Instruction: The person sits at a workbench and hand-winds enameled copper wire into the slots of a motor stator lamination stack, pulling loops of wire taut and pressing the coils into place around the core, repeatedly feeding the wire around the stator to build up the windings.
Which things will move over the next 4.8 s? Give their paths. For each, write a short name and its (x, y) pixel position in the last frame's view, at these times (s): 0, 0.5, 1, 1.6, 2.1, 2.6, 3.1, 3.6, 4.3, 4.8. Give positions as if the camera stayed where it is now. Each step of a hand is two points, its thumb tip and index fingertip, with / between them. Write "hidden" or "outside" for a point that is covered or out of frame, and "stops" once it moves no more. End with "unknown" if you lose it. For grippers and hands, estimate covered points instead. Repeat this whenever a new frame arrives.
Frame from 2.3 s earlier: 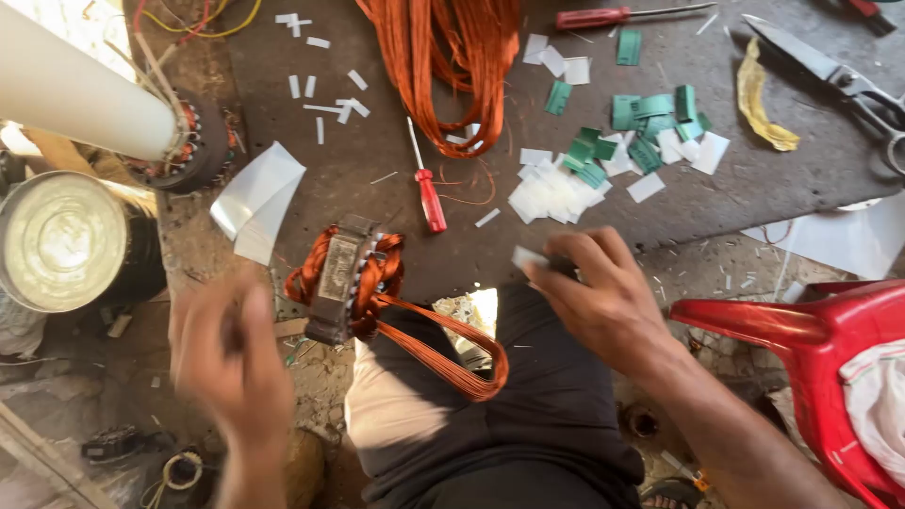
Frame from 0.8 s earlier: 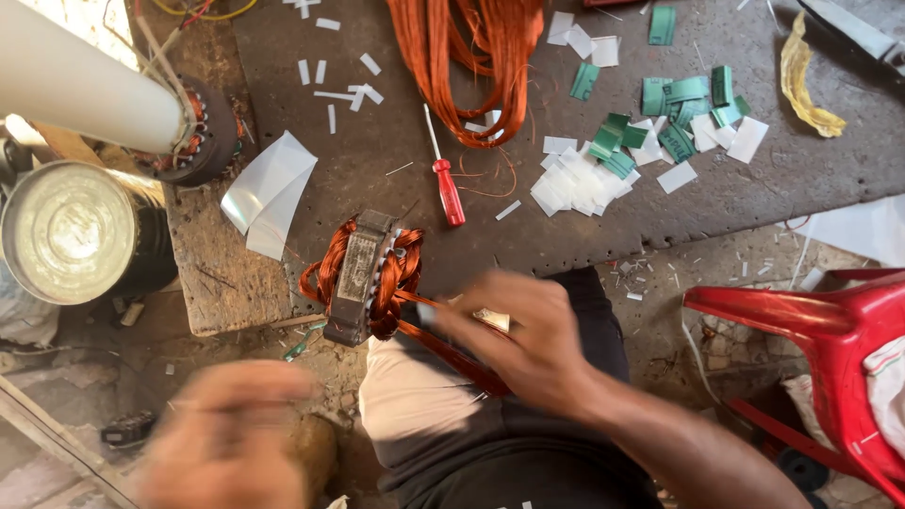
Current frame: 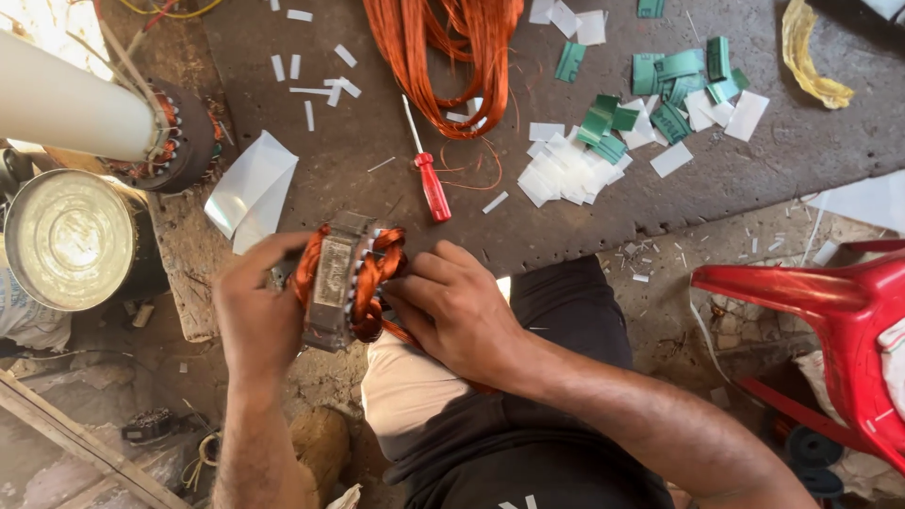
motor stator with copper windings: (344, 281) (338, 279) (333, 277) (328, 330) (312, 318) (317, 326) (298, 320) stops
loop of copper wire coil: (400, 334) (400, 334) (400, 334) (434, 357) (455, 353) (484, 305) (487, 296) (558, 328) (453, 337) (482, 237)
left hand: (308, 255)/(311, 238) (314, 272)/(321, 249) (319, 268)/(326, 251) (337, 244)/(300, 209) (307, 230)/(264, 201) (277, 242)/(273, 216) (293, 226)/(313, 197) (603, 255)/(556, 251) (614, 248)/(569, 230) (504, 103)/(466, 139)
right hand: (392, 304)/(389, 288) (417, 312)/(390, 285) (385, 326)/(375, 288) (504, 325)/(494, 330) (574, 369)/(557, 355) (613, 283)/(612, 274) (607, 283)/(608, 277) (624, 274)/(614, 252) (574, 312)/(567, 313) (443, 248)/(425, 240)

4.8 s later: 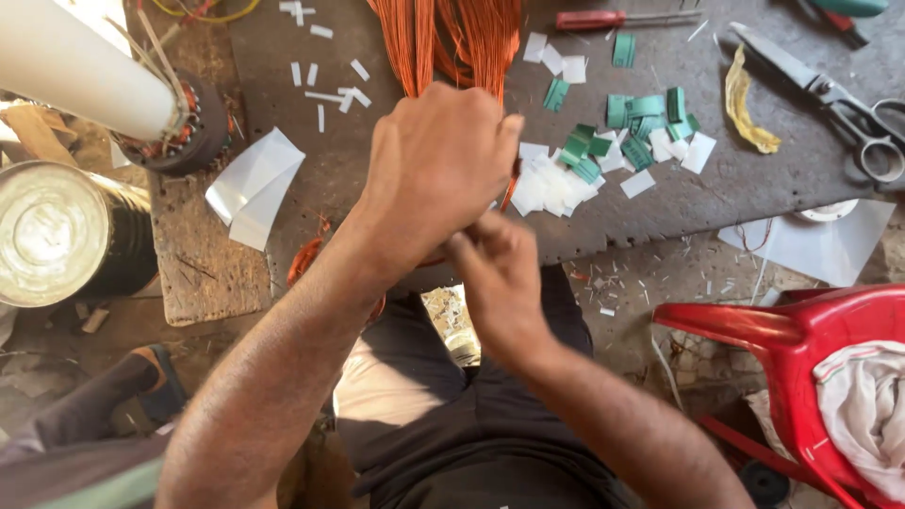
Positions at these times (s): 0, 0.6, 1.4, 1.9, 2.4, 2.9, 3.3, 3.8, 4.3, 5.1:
motor stator with copper windings: (314, 259) (337, 271) (340, 267) (335, 269) (341, 269) (338, 270) (336, 271) (327, 274) (332, 276) (331, 266)
loop of copper wire coil: (506, 192) (434, 277) (420, 256) (416, 250) (422, 250) (413, 245) (409, 241) (400, 242) (400, 244) (395, 226)
left hand: (516, 120)/(479, 147) (327, 101)/(345, 159) (344, 257)/(350, 248) (338, 252)/(345, 234) (345, 254)/(356, 248) (325, 254)/(330, 243) (292, 252)/(303, 249) (284, 264)/(311, 237) (297, 262)/(313, 238) (321, 268)/(324, 230)
right hand: (449, 232)/(434, 224) (404, 303)/(391, 283) (401, 297)/(387, 280) (394, 287)/(387, 266) (392, 289)/(398, 276) (390, 289)/(384, 268) (383, 288)/(385, 270) (400, 279)/(377, 254) (382, 283)/(378, 262) (385, 259)/(397, 251)

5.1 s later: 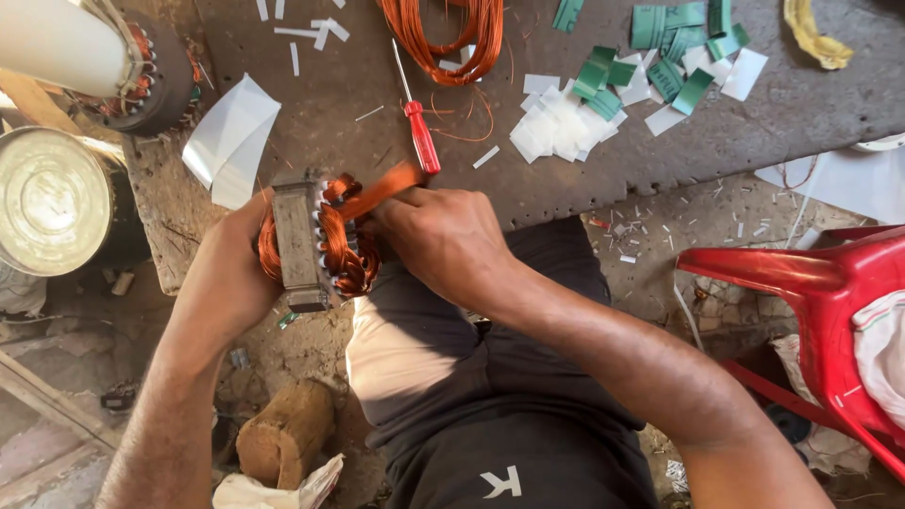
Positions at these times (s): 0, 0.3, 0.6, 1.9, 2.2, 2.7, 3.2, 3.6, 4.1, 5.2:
loop of copper wire coil: (382, 189) (387, 196) (384, 195) (391, 288) (400, 283) (403, 306) (407, 295) (404, 297) (399, 289) (423, 301)
left hand: (306, 244)/(304, 202) (298, 242)/(306, 210) (298, 245)/(302, 209) (288, 240)/(306, 207) (290, 252)/(303, 231) (301, 244)/(312, 215) (310, 249)/(320, 228) (311, 246)/(320, 213) (294, 248)/(295, 227) (313, 235)/(333, 204)
right hand: (374, 229)/(387, 218) (363, 235)/(373, 218) (370, 229)/(372, 215) (385, 232)/(368, 199) (422, 247)/(397, 218) (389, 254)/(364, 229) (390, 248)/(371, 231) (384, 253)/(374, 232) (378, 249)/(368, 231) (445, 244)/(379, 218)

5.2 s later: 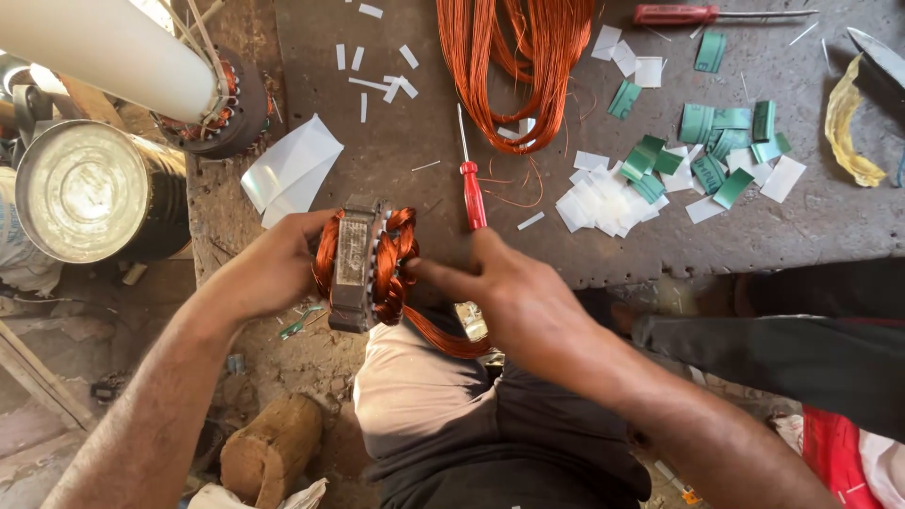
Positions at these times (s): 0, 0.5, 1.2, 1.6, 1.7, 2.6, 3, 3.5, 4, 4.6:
motor stator with copper windings: (361, 267) (350, 253) (344, 269) (336, 277) (333, 276) (348, 274) stops
loop of copper wire coil: (445, 336) (435, 318) (436, 261) (434, 263) (433, 264) (405, 255) (403, 242) (402, 240) (406, 241) (398, 232)
left hand: (350, 261)/(371, 232) (344, 248)/(359, 228) (351, 240)/(360, 200) (347, 235)/(357, 205) (354, 232)/(358, 209) (375, 238)/(372, 213) (340, 230)/(336, 184) (351, 259)/(348, 212) (376, 261)/(383, 196) (362, 248)/(369, 242)
right hand: (478, 289)/(421, 258) (441, 245)/(387, 184) (483, 289)/(474, 275) (513, 305)/(500, 286) (482, 345)/(457, 320) (431, 309)/(404, 298) (420, 287)/(397, 263) (432, 289)/(410, 269) (424, 288)/(407, 270) (418, 287)/(399, 259)

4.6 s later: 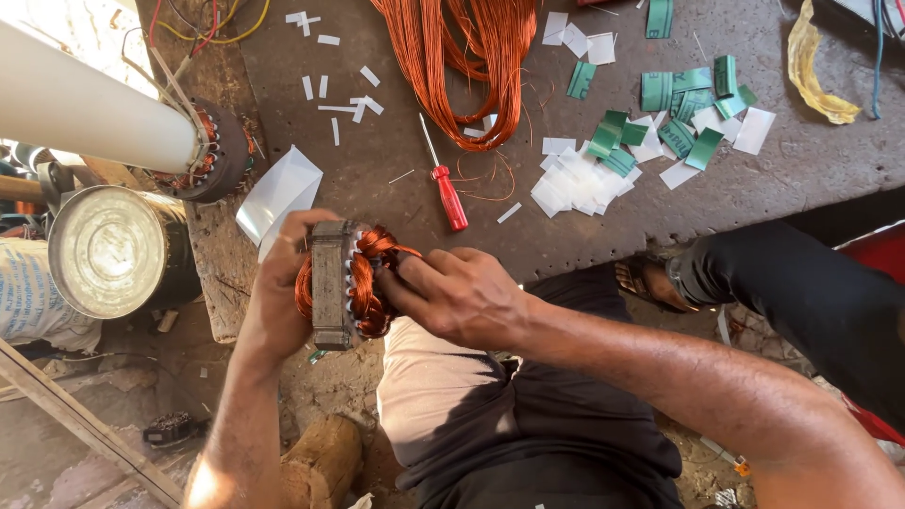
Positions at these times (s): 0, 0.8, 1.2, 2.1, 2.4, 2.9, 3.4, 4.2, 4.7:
loop of copper wire coil: (379, 245) (374, 245) (372, 244) (375, 244) (371, 247) (371, 250) (370, 246) (376, 258) (367, 263)
small red-handled screwdriver: (443, 178) (443, 178) (437, 176) (426, 172) (418, 176) stops
left hand: (348, 264)/(354, 258) (346, 280)/(350, 264) (341, 275)/(346, 271) (340, 272)/(344, 261) (330, 280)/(330, 251) (332, 289)/(333, 255) (337, 279)/(341, 263) (351, 274)/(351, 222) (343, 288)/(352, 231)
right hand: (406, 294)/(383, 271) (405, 292)/(388, 272) (394, 287)/(390, 274) (389, 290)/(396, 275) (389, 289)/(387, 272) (388, 290)/(385, 275) (388, 287)/(387, 272) (400, 300)/(395, 287) (426, 299)/(403, 299)

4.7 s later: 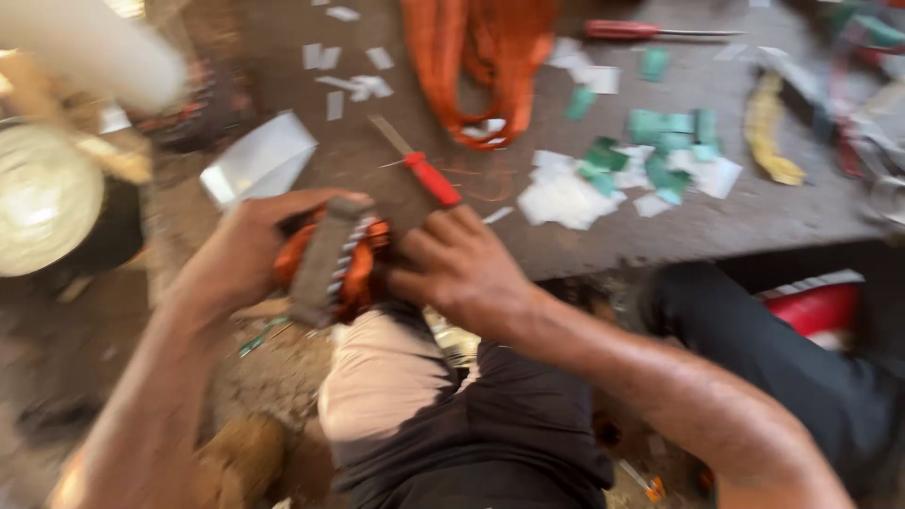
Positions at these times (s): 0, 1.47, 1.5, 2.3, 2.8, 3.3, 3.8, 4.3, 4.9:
motor stator with copper windings: (332, 263) (352, 266) (352, 266) (351, 264) (346, 261) (344, 265) (338, 264) (346, 258) (340, 256)
loop of copper wire coil: (376, 233) (397, 239) (397, 239) (399, 234) (394, 228) (390, 231) (385, 231) (391, 228) (391, 225)
left hand: (341, 257)/(359, 201) (468, 384)/(462, 374) (465, 387)/(459, 378) (287, 259)/(286, 250) (335, 244)/(337, 211) (353, 245)/(358, 213) (344, 258)/(350, 222) (348, 250)/(353, 224) (341, 235)/(352, 221)
right hand: (424, 280)/(403, 277) (487, 393)/(487, 376) (484, 396)/(485, 380) (400, 278)/(402, 263) (408, 276)/(397, 260) (401, 263)/(405, 256) (390, 278)/(396, 264) (398, 275)/(401, 262) (413, 280)/(382, 256)

